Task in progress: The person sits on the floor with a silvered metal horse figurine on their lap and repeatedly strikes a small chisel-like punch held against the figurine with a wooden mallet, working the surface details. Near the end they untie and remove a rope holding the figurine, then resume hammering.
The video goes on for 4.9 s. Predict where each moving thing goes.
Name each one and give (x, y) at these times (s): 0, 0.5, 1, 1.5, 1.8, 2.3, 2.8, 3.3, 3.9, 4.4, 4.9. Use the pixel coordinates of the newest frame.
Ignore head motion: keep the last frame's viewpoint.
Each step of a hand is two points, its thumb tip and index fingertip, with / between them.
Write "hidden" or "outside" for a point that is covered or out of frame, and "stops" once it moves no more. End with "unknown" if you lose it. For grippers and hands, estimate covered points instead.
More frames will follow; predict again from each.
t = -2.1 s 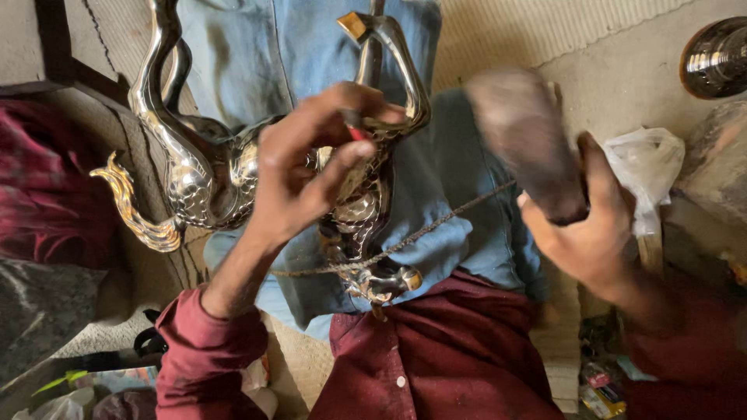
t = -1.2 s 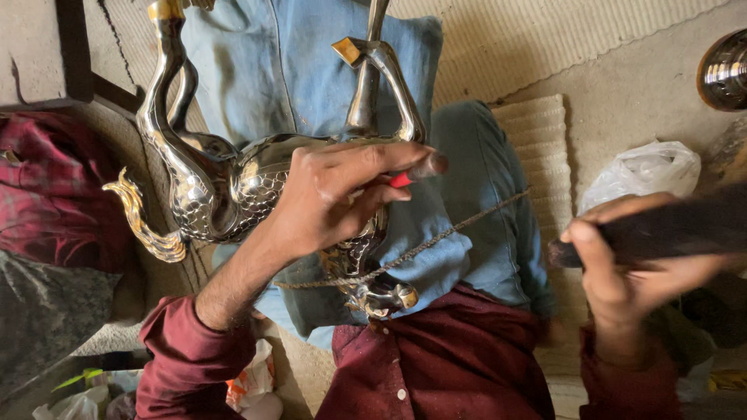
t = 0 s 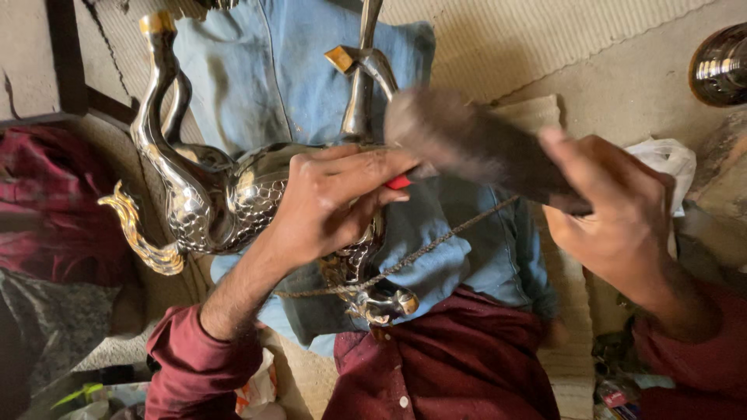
dark wooden mallet: (484, 149) (518, 131) (666, 132) (498, 139) (493, 132) (465, 137) (606, 117) (463, 144) (588, 109) (466, 133) (435, 232)
small metal punch with red band: (404, 180) (400, 172) (407, 177) (402, 177) (400, 174) (397, 176) (401, 172) (394, 177) (401, 175) (368, 168) (313, 275)
left hand: (386, 189)/(416, 152) (392, 181)/(413, 141) (381, 188)/(414, 150) (383, 192)/(413, 155) (383, 188)/(407, 144) (387, 185)/(406, 158) (392, 189)/(409, 142) (384, 190)/(398, 164) (392, 193)/(403, 150) (385, 178)/(380, 143) (330, 280)/(317, 266)
right hand: (547, 188)/(552, 136) (541, 193)/(577, 126) (565, 202)/(625, 147) (552, 194)/(570, 134) (549, 175)/(562, 137) (548, 170)/(545, 118) (568, 156)/(552, 162) (555, 177)/(553, 115) (547, 184)/(530, 187) (544, 182)/(542, 132) (421, 293)/(429, 258)

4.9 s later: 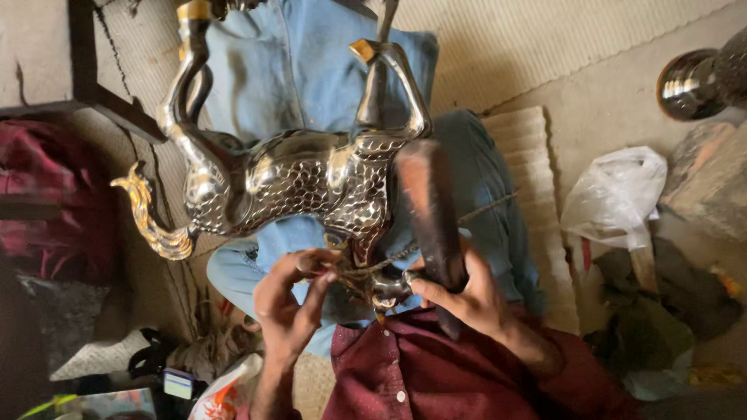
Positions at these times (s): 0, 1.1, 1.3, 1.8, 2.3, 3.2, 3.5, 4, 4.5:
dark wooden mallet: (434, 228) (583, 246) (565, 216) (687, 117) (728, 130) (453, 126) (477, 103) (517, 66) (466, 128)
small metal punch with red band: (317, 266) (343, 190) (383, 161) (397, 159) (402, 165) stops
left hand: (333, 272)/(322, 257) (367, 193)/(355, 182) (399, 176)/(387, 148) (404, 178)/(404, 131) (405, 182)/(407, 133) (407, 181)/(407, 135) (408, 185)/(406, 145) (404, 183)/(409, 131) (407, 183)/(413, 127)
right hand: (421, 287)/(428, 253) (484, 233)/(492, 231) (478, 235)/(500, 202) (555, 198)/(575, 196) (617, 155)/(649, 143) (551, 148)/(512, 94) (555, 153)/(512, 97) (543, 158)/(561, 52) (545, 146)/(521, 91)

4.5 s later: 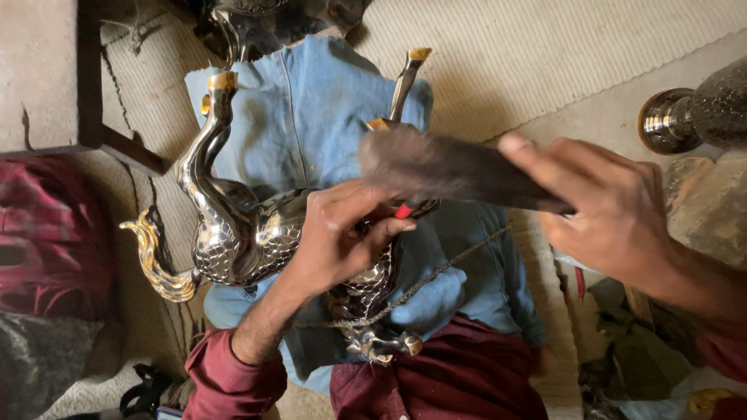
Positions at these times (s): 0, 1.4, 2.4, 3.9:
dark wooden mallet: (461, 170) (476, 152) (598, 97) (663, 135)
right hand: (536, 187)/(512, 140) (542, 202)/(533, 124) (547, 195)/(589, 107) (563, 186)/(636, 121)

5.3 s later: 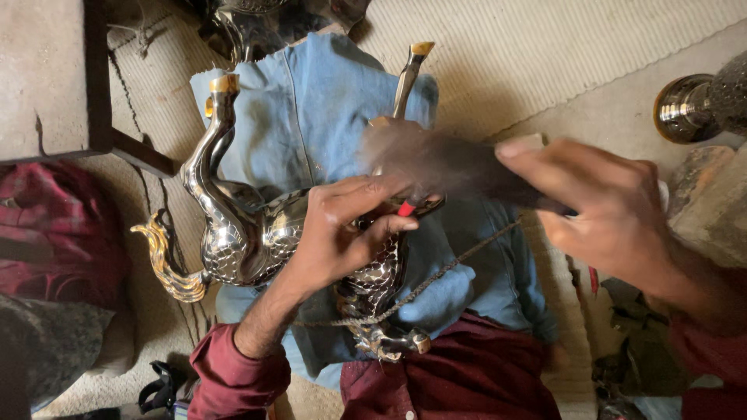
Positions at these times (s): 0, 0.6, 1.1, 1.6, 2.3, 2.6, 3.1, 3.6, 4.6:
dark wooden mallet: (461, 167) (525, 108) (498, 128) (503, 123) (513, 125) (485, 149) (498, 136) (484, 145) (550, 94)
right hand: (548, 199)/(521, 156) (523, 203)/(531, 147) (536, 199)/(544, 123) (541, 192)/(554, 115) (533, 197)/(536, 127) (546, 183)/(537, 122) (536, 199)/(543, 113) (540, 197)/(541, 117) (536, 199)/(560, 113)

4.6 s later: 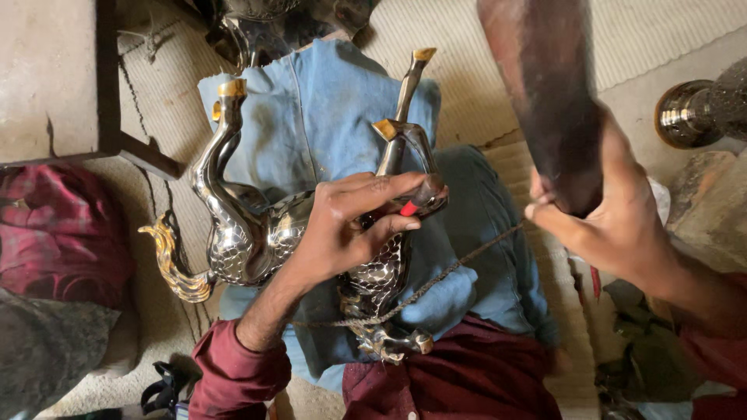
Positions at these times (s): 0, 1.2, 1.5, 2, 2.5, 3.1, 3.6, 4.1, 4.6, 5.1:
dark wooden mallet: (551, 99) (513, 163) (601, 114) (609, 107) (569, 100) (527, 140) (549, 215) (660, 180) (474, 142) (492, 119)
small metal punch with red band: (413, 204) (417, 205) (418, 204) (417, 204) (416, 205) (415, 207) (387, 188) (395, 197) stops
left hand: (415, 230)/(419, 174) (417, 231)/(425, 182) (418, 230)/(430, 176) (417, 230)/(426, 178) (418, 231)/(426, 177) (415, 233)/(427, 184) (395, 213)/(395, 161) (393, 215)/(410, 167) stops
right hand: (538, 202)/(561, 118) (549, 219)/(561, 147) (551, 212)/(583, 158) (546, 202)/(568, 153) (546, 202)/(577, 127) (554, 208)/(570, 122) (487, 237)/(516, 222) (579, 203)/(642, 158) (542, 194)/(545, 115) (539, 197)/(537, 106)

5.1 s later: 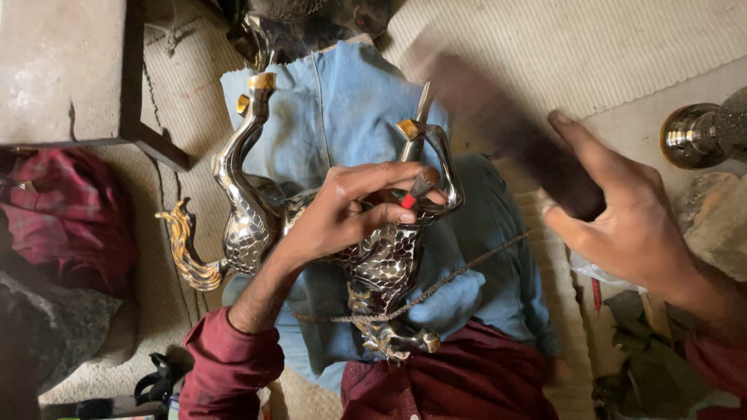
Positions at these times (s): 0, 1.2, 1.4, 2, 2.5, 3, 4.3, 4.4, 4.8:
dark wooden mallet: (508, 126) (579, 225) (588, 224) (533, 225) (525, 213) (622, 197) (661, 197) (569, 211) (550, 216)
small metal punch with red band: (412, 196) (416, 211) (421, 203) (428, 214) (428, 212) (443, 209) (455, 215) (454, 216) (449, 217)
left hand: (407, 214)/(427, 168) (428, 217)/(423, 196) (429, 215)/(430, 192) (426, 216)/(433, 202) (433, 217)/(441, 197) (441, 221)/(451, 194) (442, 222)/(471, 200) (438, 222)/(473, 202) (437, 222)/(475, 206)
right hand: (550, 204)/(554, 115) (519, 274)/(552, 258) (552, 277)/(617, 240) (613, 268)/(632, 231) (588, 246)/(587, 200) (587, 243)/(615, 185) (587, 253)/(621, 220) (595, 253)/(611, 220) (601, 246)/(619, 219)

